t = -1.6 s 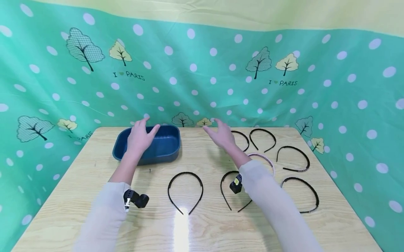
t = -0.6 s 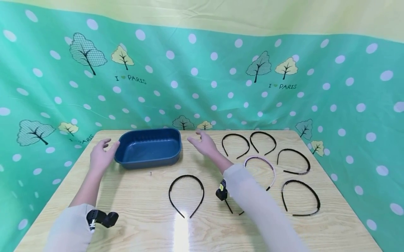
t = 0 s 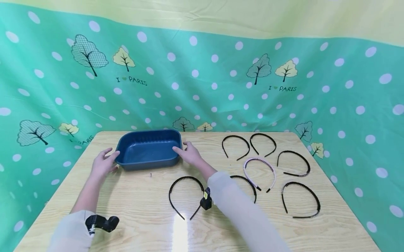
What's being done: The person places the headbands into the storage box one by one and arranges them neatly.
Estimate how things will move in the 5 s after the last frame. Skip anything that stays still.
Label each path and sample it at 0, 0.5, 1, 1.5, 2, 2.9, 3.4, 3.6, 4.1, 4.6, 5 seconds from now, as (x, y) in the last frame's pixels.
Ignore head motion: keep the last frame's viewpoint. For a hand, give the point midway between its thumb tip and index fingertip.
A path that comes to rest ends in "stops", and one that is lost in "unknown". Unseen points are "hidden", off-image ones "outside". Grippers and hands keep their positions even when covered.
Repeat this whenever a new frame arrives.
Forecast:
blue storage box: (148, 150) (149, 150) (152, 149) (164, 148) (178, 145) (189, 147) stops
left hand: (109, 149) (113, 151) (115, 151) (129, 148) (144, 146) (157, 148) stops
right hand: (176, 144) (175, 146) (178, 146) (190, 145) (203, 143) (214, 146) (215, 147) (216, 146) (230, 142) (256, 136) (278, 135)

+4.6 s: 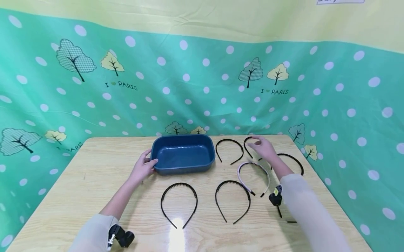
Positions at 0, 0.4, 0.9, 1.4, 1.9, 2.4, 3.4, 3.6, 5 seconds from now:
black toothed headband: (295, 159) (295, 159) (295, 159) (295, 159) (295, 159) (295, 157) (295, 153) (294, 152) (280, 146)
right hand: (250, 139) (271, 139) (290, 149) (299, 158) (299, 164) (300, 168) (304, 164) (303, 162) (285, 149)

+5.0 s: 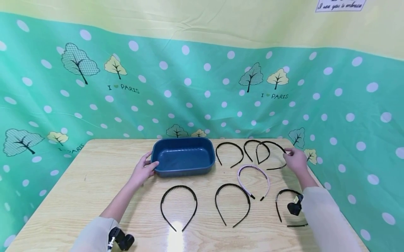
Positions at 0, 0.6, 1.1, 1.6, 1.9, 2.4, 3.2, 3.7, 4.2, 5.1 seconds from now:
black toothed headband: (277, 145) (266, 141) (256, 138) (247, 137) (244, 136) (239, 135) (231, 132) (225, 132) (221, 132) (213, 132)
right hand: (285, 152) (273, 148) (263, 145) (254, 143) (251, 142) (246, 140) (237, 138) (231, 137) (226, 137) (217, 137)

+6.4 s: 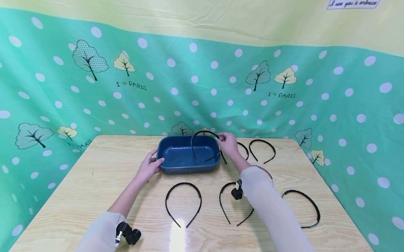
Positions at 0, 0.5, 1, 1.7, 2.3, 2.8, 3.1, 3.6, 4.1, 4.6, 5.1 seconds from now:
black toothed headband: (210, 132) (206, 133) (203, 134) (198, 134) (196, 137) (196, 140) (196, 140) (195, 141) (191, 146) stops
right hand: (215, 137) (211, 139) (207, 139) (203, 140) (200, 142) (197, 143) (197, 143) (195, 144) (195, 144) (196, 142) (201, 141)

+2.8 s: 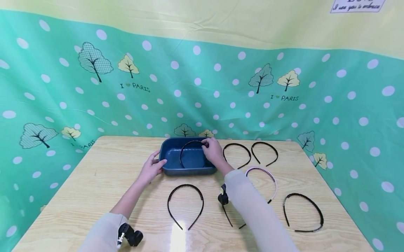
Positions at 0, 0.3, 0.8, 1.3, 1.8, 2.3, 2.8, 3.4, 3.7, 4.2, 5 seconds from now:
right hand: (199, 144) (199, 145) (198, 146) (197, 146) (199, 144) (204, 143) (217, 143) (239, 151) (251, 162) (264, 177) (286, 194)

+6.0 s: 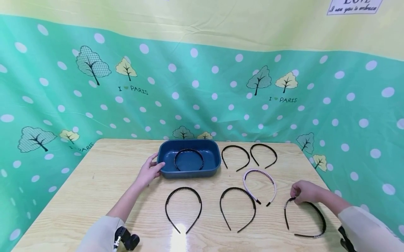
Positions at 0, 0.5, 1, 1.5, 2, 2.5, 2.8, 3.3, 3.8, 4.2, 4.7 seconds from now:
black toothed headband: (315, 206) (310, 204) (309, 201) (305, 193) (297, 184) (289, 178) (284, 175) (272, 166) (261, 159) (255, 157) (247, 152)
right hand: (295, 202) (293, 199) (293, 196) (288, 188) (280, 180) (271, 172) (266, 169) (255, 160) (243, 154) (236, 152) (228, 147)

